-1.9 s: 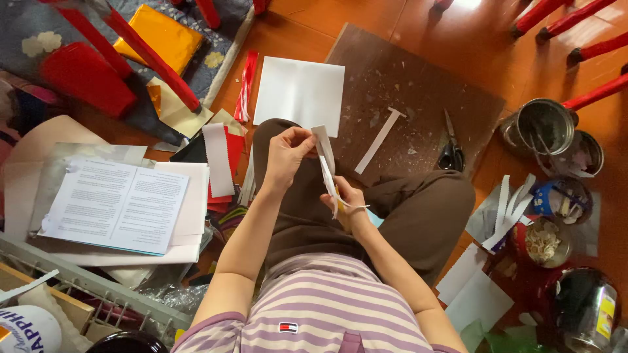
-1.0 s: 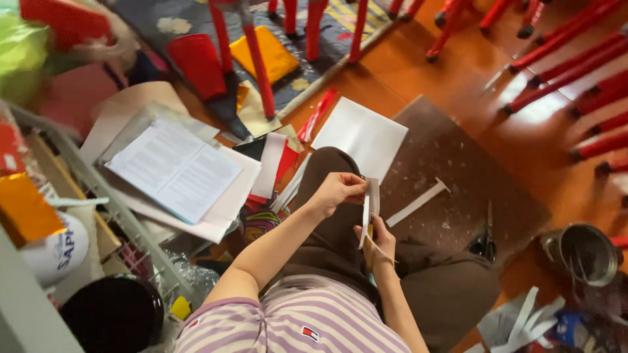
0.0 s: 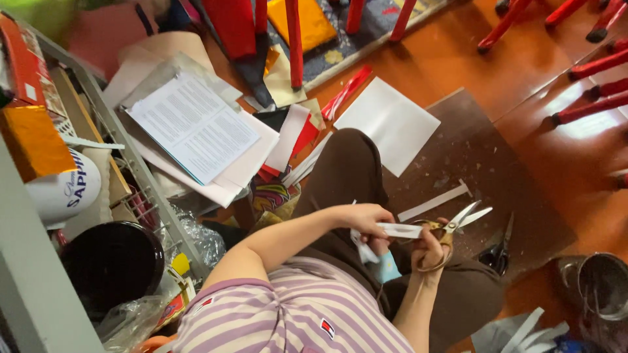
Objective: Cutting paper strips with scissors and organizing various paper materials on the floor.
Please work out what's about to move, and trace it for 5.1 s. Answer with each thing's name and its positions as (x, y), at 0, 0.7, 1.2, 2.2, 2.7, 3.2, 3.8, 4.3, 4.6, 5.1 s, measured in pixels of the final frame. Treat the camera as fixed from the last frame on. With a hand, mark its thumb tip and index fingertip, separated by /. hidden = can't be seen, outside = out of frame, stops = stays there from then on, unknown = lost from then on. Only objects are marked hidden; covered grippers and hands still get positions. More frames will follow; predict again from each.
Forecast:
gold-handled scissors: (448, 228) (434, 231) (428, 227) (492, 245) (489, 246) (456, 238) (371, 262) (344, 245) (349, 241) (355, 242)
folded white paper strip: (383, 233) (316, 161) (317, 153) hidden hidden hidden hidden hidden hidden hidden
long white paper strip: (432, 203) (432, 203) (432, 203) (432, 203) (428, 211) (429, 206) (291, 176) (318, 193) (330, 199) (332, 217)
left hand: (385, 240)/(391, 233) (318, 159)/(320, 156) (306, 168)/(300, 164) (451, 199)/(445, 187) (452, 202)/(447, 195) (419, 205)/(419, 200) (290, 157)/(293, 149) (326, 189)/(324, 187) (333, 208)/(337, 194) (347, 213)/(356, 215)
right hand: (425, 232)/(440, 221) (417, 228)/(430, 224) (409, 223)/(419, 221) (487, 235)/(487, 232) (483, 236)/(484, 233) (455, 239)/(446, 227) (377, 279)/(352, 258) (347, 261)/(322, 244) (354, 256)/(324, 243) (363, 250)/(332, 235)

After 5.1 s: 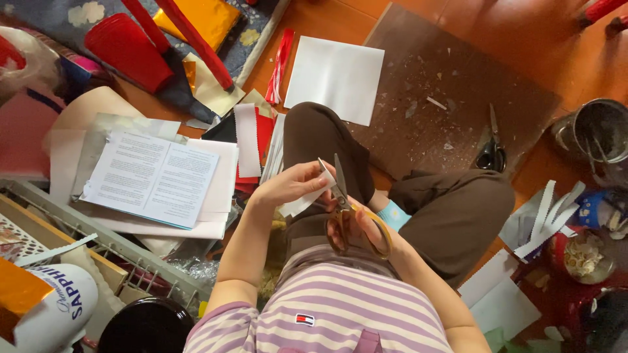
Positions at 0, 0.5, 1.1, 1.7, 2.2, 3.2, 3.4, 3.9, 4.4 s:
gold-handled scissors: (346, 205) (352, 198) (351, 198) (355, 197) (358, 195) (420, 142) (366, 173) (339, 183) (342, 181)
long white paper strip: (312, 193) (321, 185) (321, 187) (321, 188) (325, 181) (340, 151) (315, 132) (309, 127) (314, 130)
left hand: (328, 180)/(338, 177) (331, 176)/(327, 192) (343, 162)/(349, 157) (345, 172)/(343, 177) (343, 170)/(340, 185) (329, 172)/(333, 177) (314, 122)/(324, 118) (306, 117)/(313, 111) (306, 113)/(317, 111)
right hand: (356, 209)/(323, 208) (382, 197)/(332, 197) (375, 200)/(331, 199) (383, 197)/(335, 197) (382, 189)/(344, 196) (396, 141)/(412, 128) (355, 178)/(352, 165) (329, 194)/(330, 175) (330, 187)/(333, 181)

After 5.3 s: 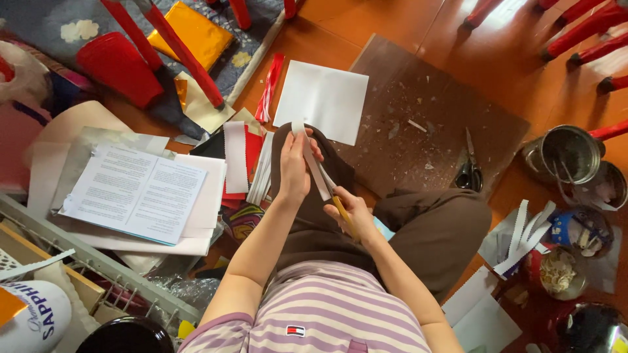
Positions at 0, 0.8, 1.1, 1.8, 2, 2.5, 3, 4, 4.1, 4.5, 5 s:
long white paper strip: (313, 162) (311, 157) (307, 159) (316, 177) (316, 182) (321, 182) (322, 185) (327, 174) (327, 174) (332, 176) (333, 176)
left hand: (299, 131)/(309, 133) (305, 138)/(314, 140) (294, 127)/(304, 132) (293, 130)/(304, 136) (294, 134)/(305, 140) (301, 134)/(312, 141) (304, 136)/(313, 142) (313, 138)/(312, 142) (314, 138)/(313, 143) (324, 143)/(321, 146) (325, 143)/(321, 146)
right hand: (326, 208)/(329, 197) (324, 204)/(327, 187) (324, 202)/(325, 192) (321, 206)/(321, 203) (326, 206)/(327, 208) (327, 202)/(338, 206) (325, 199)/(330, 202) (329, 192)/(341, 200) (330, 193)/(338, 198) stops

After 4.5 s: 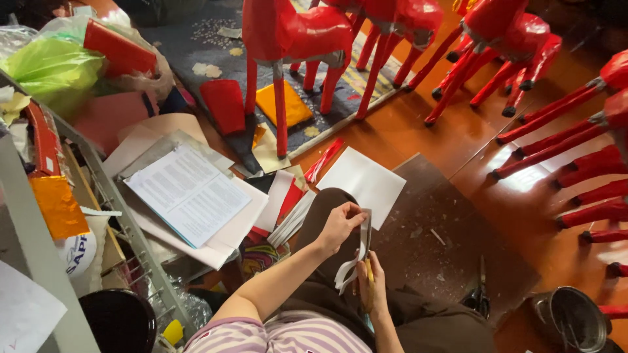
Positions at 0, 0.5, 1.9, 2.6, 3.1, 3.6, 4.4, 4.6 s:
gold-handled scissors: (368, 263) (368, 264) (370, 260) (371, 259) (357, 259) (358, 256) (360, 256) (361, 259)
long white paper strip: (362, 245) (363, 244) (362, 249) (374, 214) (357, 207) (364, 201) (369, 206) (363, 224)
left hand: (365, 214)/(362, 216) (366, 215)/(362, 216) (377, 242)/(372, 238) (367, 199)/(372, 215) (357, 184)/(365, 193) (361, 192)/(369, 202) (363, 197)/(370, 208) (362, 193)/(369, 202)
right hand: (358, 259)/(356, 262) (357, 260)/(357, 265) (356, 257)/(360, 252) (366, 260)/(359, 248) (349, 264)/(349, 250) (345, 261)/(349, 248) (350, 259)/(354, 251) (348, 261)/(353, 256)

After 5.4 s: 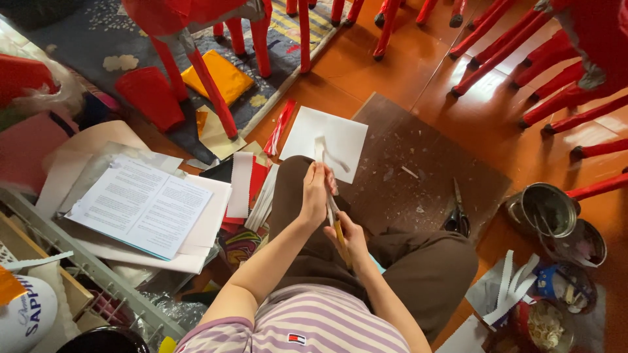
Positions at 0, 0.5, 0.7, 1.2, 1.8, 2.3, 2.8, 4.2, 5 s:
gold-handled scissors: (337, 226) (335, 225) (335, 226) (340, 225) (342, 224) (344, 222) (355, 241) (343, 210) (335, 213)
long white paper strip: (326, 176) (321, 182) (321, 184) (330, 184) (334, 185) (340, 193) (317, 201) (278, 179) hidden
left hand: (319, 162)/(329, 173) (313, 158)/(321, 166) (309, 152)/(318, 161) (324, 160)/(330, 164) (331, 165)/(328, 168) (337, 176)/(334, 178) (305, 182)/(302, 180) (272, 191)/(269, 187) (301, 148)/(287, 140)
right hand: (323, 228)/(330, 222) (321, 229)/(327, 220) (323, 231)/(327, 221) (325, 227)/(330, 222) (328, 226)/(331, 219) (330, 221)/(334, 214) (350, 250)/(344, 235) (329, 217)/(339, 202) (325, 215)/(336, 203)

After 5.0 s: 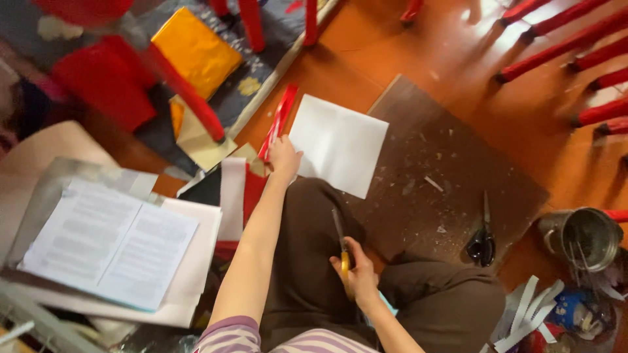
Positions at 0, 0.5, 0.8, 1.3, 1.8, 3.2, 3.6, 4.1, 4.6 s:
gold-handled scissors: (344, 255) (343, 255) (344, 253) (387, 231) (374, 264) (377, 259) (386, 257) (407, 286) (361, 282)
square white paper sheet: (337, 145) (343, 146) (340, 130) (322, 222) (303, 251) (306, 236) (316, 227) (267, 171) (270, 172)
left hand: (303, 152)/(286, 141) (304, 150)/(299, 145) (301, 143)/(304, 129) (278, 257)/(275, 228) (255, 229)/(254, 215) (267, 255)/(267, 241) (272, 254)/(274, 242) (240, 223)/(228, 207) (242, 223)/(231, 207)
right hand: (333, 259)/(345, 239) (332, 259)/(343, 238) (333, 260)/(341, 238) (379, 253)/(383, 230) (358, 273)/(359, 251) (355, 268)/(366, 250) (376, 258)/(376, 245) (393, 286)/(390, 269) (351, 289)/(350, 271)

